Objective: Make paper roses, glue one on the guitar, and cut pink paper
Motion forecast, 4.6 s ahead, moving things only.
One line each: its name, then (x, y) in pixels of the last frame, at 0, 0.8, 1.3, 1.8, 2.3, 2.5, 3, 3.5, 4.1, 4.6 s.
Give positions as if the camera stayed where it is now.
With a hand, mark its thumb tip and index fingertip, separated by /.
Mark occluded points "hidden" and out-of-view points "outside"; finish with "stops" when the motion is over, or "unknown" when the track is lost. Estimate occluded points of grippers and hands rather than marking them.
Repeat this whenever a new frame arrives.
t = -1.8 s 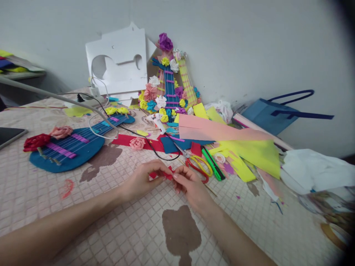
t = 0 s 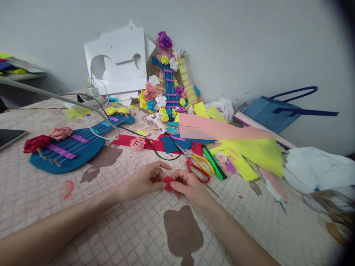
red paper square: (169, 184) (171, 179) (172, 179) (169, 179) (168, 177) stops
left hand: (168, 185)/(172, 171) (167, 183)/(172, 182) (173, 180)/(169, 180) (172, 180)/(168, 173) (173, 181)/(169, 174) (173, 178)/(168, 180) (172, 177)/(167, 181) (173, 178)/(166, 182) (171, 172)/(170, 180) (171, 176)/(166, 180)
right hand: (168, 183)/(172, 185) (173, 176)/(175, 178) (173, 178)/(174, 180) (171, 176)/(172, 182) (172, 176)/(173, 181) (172, 175)/(174, 180) (172, 176)/(173, 180) (170, 177)/(172, 181) (174, 174)/(176, 180) (173, 174)/(173, 181)

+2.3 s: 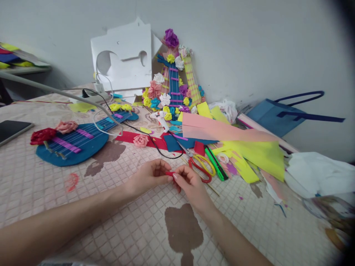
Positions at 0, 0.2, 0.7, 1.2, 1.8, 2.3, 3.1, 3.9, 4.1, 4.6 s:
left hand: (176, 179)/(171, 172) (175, 176)/(170, 178) (174, 175)/(169, 179) (175, 176)/(168, 179) (173, 170)/(172, 178) (173, 173)/(169, 178) (174, 174)/(170, 177) (173, 172)/(168, 176) (174, 173)/(169, 175) (172, 170)/(167, 172)

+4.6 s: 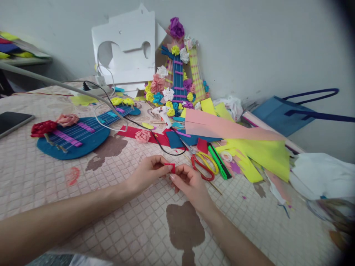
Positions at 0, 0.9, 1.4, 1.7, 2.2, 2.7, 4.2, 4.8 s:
red paper square: (171, 168) (171, 168) (172, 168) (171, 168) (172, 167) (170, 168) (171, 168) (166, 162)
left hand: (174, 167)/(170, 169) (175, 169)/(170, 171) (176, 170)/(172, 171) (175, 170)/(171, 171) (175, 168)/(172, 170) (173, 165)/(170, 170) (173, 170)/(172, 172) (170, 161)/(164, 165)
right hand: (171, 175)/(174, 178) (173, 172)/(175, 179) (174, 172)/(176, 179) (174, 172)/(175, 179) (173, 173)/(176, 179) (172, 170)/(172, 179) (193, 163)/(194, 167) (204, 162)/(207, 160)

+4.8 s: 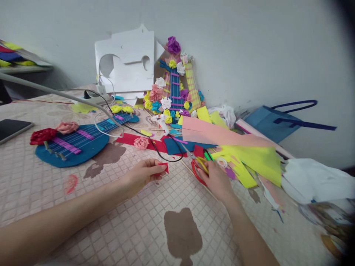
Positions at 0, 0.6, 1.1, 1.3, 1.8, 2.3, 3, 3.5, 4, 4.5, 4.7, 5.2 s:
red paper square: (164, 168) (168, 173) (170, 174) (171, 174) (176, 178) (172, 175) (167, 170) (162, 163) (153, 146) (150, 144) stops
scissors with red and yellow handles: (196, 164) (192, 170) (192, 169) (193, 169) (192, 174) (191, 171) (192, 172) (185, 175) (172, 182) stops
left hand: (169, 167)/(163, 171) (173, 174)/(169, 176) (172, 175)/(169, 177) (171, 173)/(168, 176) (166, 184)/(173, 184) (172, 173)/(168, 178) (171, 173)/(169, 175) (167, 165)/(163, 170) (158, 151)/(154, 155) (155, 149)/(151, 153) stops
right hand: (201, 168)/(204, 166) (170, 182)/(176, 178) (173, 180)/(176, 178) (175, 178)/(177, 176) (182, 172)/(178, 179) (173, 179)/(175, 176) (175, 177)/(175, 177) (176, 177)/(172, 183) (167, 194)/(169, 191) (169, 190)/(174, 182) stops

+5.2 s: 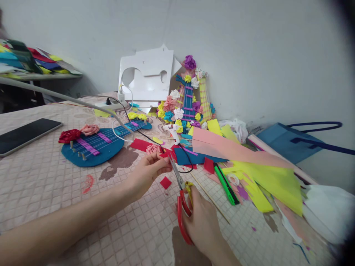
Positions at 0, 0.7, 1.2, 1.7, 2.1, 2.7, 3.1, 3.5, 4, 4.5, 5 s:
red paper square: (165, 154) (165, 155) (166, 154) (166, 155) (166, 155) (167, 156) (168, 156) (167, 156) (168, 157) (174, 170) (180, 187)
scissors with red and yellow handles: (183, 192) (183, 192) (183, 193) (184, 192) (184, 192) (184, 193) (184, 193) (184, 192) (184, 192) (208, 179) (206, 185)
left hand: (170, 160)/(166, 162) (171, 160)/(166, 163) (171, 159)/(166, 163) (171, 159)/(166, 163) (168, 156)/(164, 159) (169, 157)/(166, 160) (170, 158)/(167, 161) (170, 158)/(168, 161) (170, 159)/(168, 161) (176, 168)/(173, 172) (184, 187)/(180, 191)
right hand: (180, 203)/(185, 195) (180, 201)/(185, 197) (179, 201)/(184, 197) (179, 202)/(185, 198) (180, 202)/(185, 198) (179, 202)/(185, 197) (179, 202)/(185, 198) (178, 202)/(184, 198) (181, 203)/(183, 199) (207, 184)/(212, 183) (207, 183)/(204, 182)

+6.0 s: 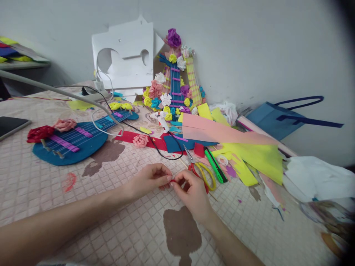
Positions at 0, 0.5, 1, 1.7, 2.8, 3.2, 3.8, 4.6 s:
left hand: (175, 178)/(172, 179) (171, 177)/(168, 170) (163, 179)/(172, 180) (173, 187)/(170, 183) (172, 185)/(170, 182) (173, 184)/(169, 180) (173, 186)/(168, 178) (173, 180)/(166, 182)

